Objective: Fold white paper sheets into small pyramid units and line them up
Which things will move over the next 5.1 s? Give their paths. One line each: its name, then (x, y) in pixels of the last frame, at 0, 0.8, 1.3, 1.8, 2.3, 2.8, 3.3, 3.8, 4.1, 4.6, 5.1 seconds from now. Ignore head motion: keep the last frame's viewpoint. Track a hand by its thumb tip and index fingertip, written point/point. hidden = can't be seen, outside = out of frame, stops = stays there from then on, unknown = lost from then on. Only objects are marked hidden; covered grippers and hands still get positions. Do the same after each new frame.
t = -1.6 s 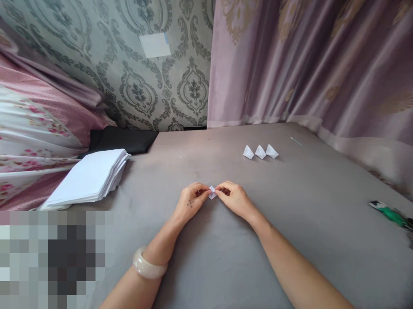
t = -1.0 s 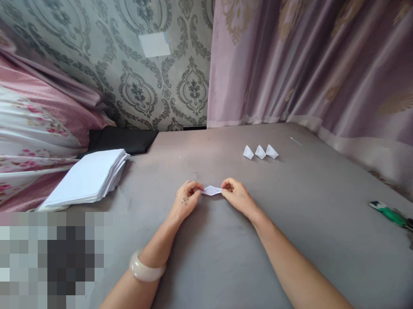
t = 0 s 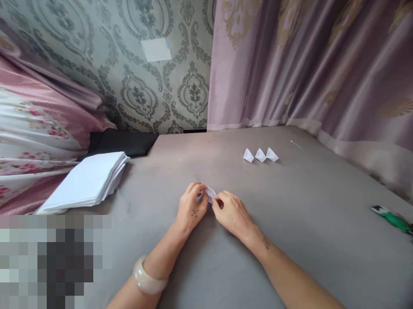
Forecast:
small folded white paper boat: (210, 195) (212, 200) (213, 199) (210, 192) (210, 190) (211, 195) (204, 189) (202, 192) (204, 189) (237, 158) (237, 156)
left hand: (205, 194)/(209, 190) (211, 194)/(213, 195) (214, 193)/(216, 193) (211, 192)/(211, 191) (210, 193)/(208, 189) (213, 193)/(213, 195) (205, 189)/(203, 194) (201, 183)/(201, 183) (201, 181)/(201, 181) (203, 185)/(200, 182) (204, 186)/(202, 184)
right hand: (216, 200)/(215, 206) (215, 194)/(211, 198) (218, 191)/(213, 196) (213, 193)/(210, 200) (212, 195)/(210, 202) (217, 195)/(212, 203) (206, 206)/(207, 206) (208, 204)/(207, 207) (212, 198)/(210, 201) (242, 163)/(238, 163) (243, 162)/(240, 156)

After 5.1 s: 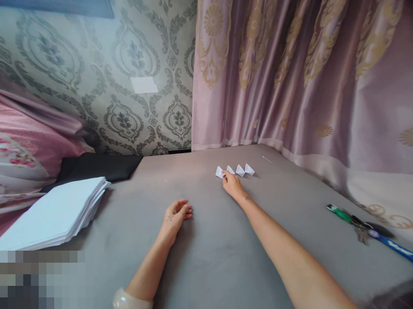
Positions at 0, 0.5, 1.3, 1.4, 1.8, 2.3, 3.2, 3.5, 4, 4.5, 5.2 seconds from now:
white paper sheet: hidden hidden hidden hidden hidden (52, 210) (53, 208) (50, 210) (138, 189) (155, 207) (178, 214)
left hand: (191, 204)/(188, 202) (191, 205)/(189, 204) (149, 237)/(151, 241) (135, 236)/(137, 241) (55, 231)/(54, 219) (60, 234)/(52, 218) (54, 229)/(65, 216) (50, 217)/(60, 201) (112, 207)/(112, 204) (144, 214)/(141, 208) (190, 237)/(195, 234)
right hand: (225, 178)/(222, 172) (212, 211)/(208, 211) (212, 210)/(208, 208) (211, 211)/(208, 209) (211, 211)/(208, 207) (211, 210)/(208, 207) (211, 210)/(207, 208) (211, 210)/(207, 208) (212, 211)/(207, 209) (213, 211)/(207, 210) (211, 217)/(206, 204)

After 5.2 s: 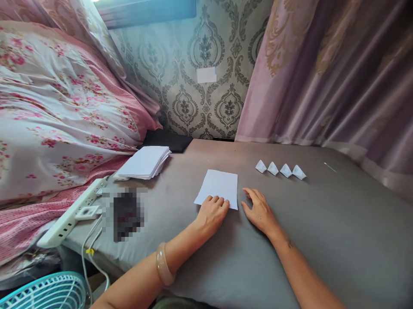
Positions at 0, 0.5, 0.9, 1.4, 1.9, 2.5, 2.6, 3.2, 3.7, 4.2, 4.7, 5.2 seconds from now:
white paper sheet: (217, 188) (232, 195) (233, 190) (233, 190) (234, 191) (234, 187) (236, 185) (236, 188) (235, 192) (236, 193) (236, 187) (233, 188)
left hand: (224, 209)/(228, 210) (244, 230)/(240, 201) (215, 195)/(210, 184) (215, 194)/(213, 187) (237, 206)/(237, 196) (231, 201)/(239, 199) (232, 194)/(237, 191) (229, 188)/(229, 186) (223, 187)/(221, 183) (220, 197)/(227, 194) (224, 193)/(224, 196) (223, 196)/(224, 197)
right hand: (245, 202)/(242, 190) (246, 212)/(239, 204) (247, 198)/(248, 205) (249, 200)/(253, 206) (251, 200)/(253, 201) (245, 199)/(239, 197) (250, 194)/(245, 187) (247, 191)/(249, 187) (247, 195)/(242, 191) (246, 196)/(243, 195) (254, 204)/(246, 195) (245, 197)/(245, 199)

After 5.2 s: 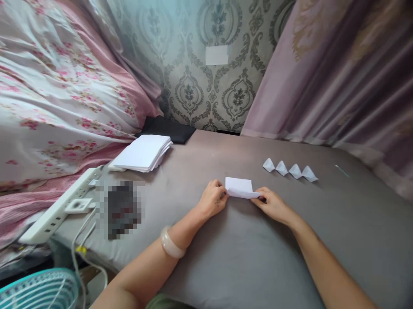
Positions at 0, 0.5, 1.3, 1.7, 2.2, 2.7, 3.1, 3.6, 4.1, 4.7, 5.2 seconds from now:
white paper sheet: (239, 188) (240, 188) (239, 188) (239, 187) (239, 187) (238, 188) (240, 188) (241, 189) (228, 180) (232, 185) (231, 184)
left hand: (227, 195)/(228, 196) (227, 192)/(225, 195) (228, 190)/(224, 195) (228, 194)/(239, 191) (229, 192)/(233, 190) (226, 194)/(225, 186) (228, 196)/(224, 187) (229, 196)/(228, 192) (224, 190)/(226, 193) (225, 197)/(229, 197) (225, 195)/(225, 196)
right hand: (252, 199)/(250, 200) (251, 194)/(253, 200) (251, 193)/(255, 199) (252, 193)/(254, 197) (236, 207)/(235, 191) (245, 205)/(249, 192) (250, 199)/(253, 186) (252, 199)/(255, 185) (255, 199)/(257, 180) (247, 206)/(238, 199) (245, 195)/(243, 199)

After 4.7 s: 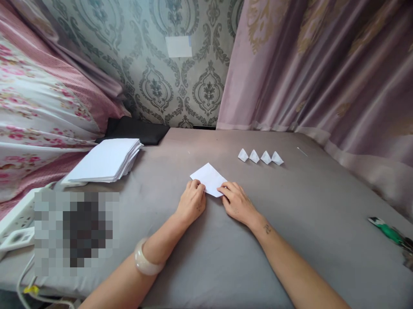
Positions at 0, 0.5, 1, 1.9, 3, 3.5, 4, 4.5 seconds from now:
left hand: (203, 192)/(207, 191) (203, 190)/(203, 191) (204, 187)/(202, 190) (201, 187)/(210, 184) (202, 186)/(196, 173) (196, 184)/(195, 177) (205, 205)/(208, 193) (205, 197)/(214, 197)
right hand: (224, 196)/(216, 192) (222, 187)/(221, 191) (222, 184)/(225, 190) (222, 185)/(225, 190) (214, 200)/(217, 193) (218, 193)/(220, 190) (221, 188)/(216, 189) (228, 199)/(216, 197)

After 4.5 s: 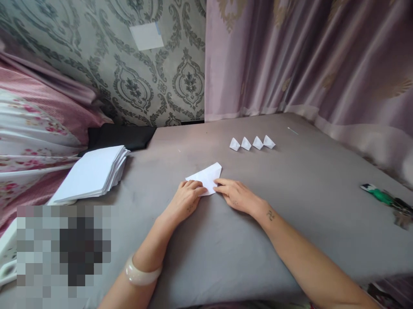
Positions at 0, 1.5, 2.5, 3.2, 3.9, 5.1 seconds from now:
left hand: (200, 194)/(209, 192) (202, 182)/(204, 177) (185, 179)/(184, 177) (193, 177)/(198, 176) (208, 183)/(210, 185) (206, 185)/(211, 184)
right hand: (224, 192)/(211, 191) (214, 189)/(217, 191) (215, 188)/(207, 185) (209, 186)/(205, 181) (221, 179)/(218, 180) (218, 172)/(210, 168)

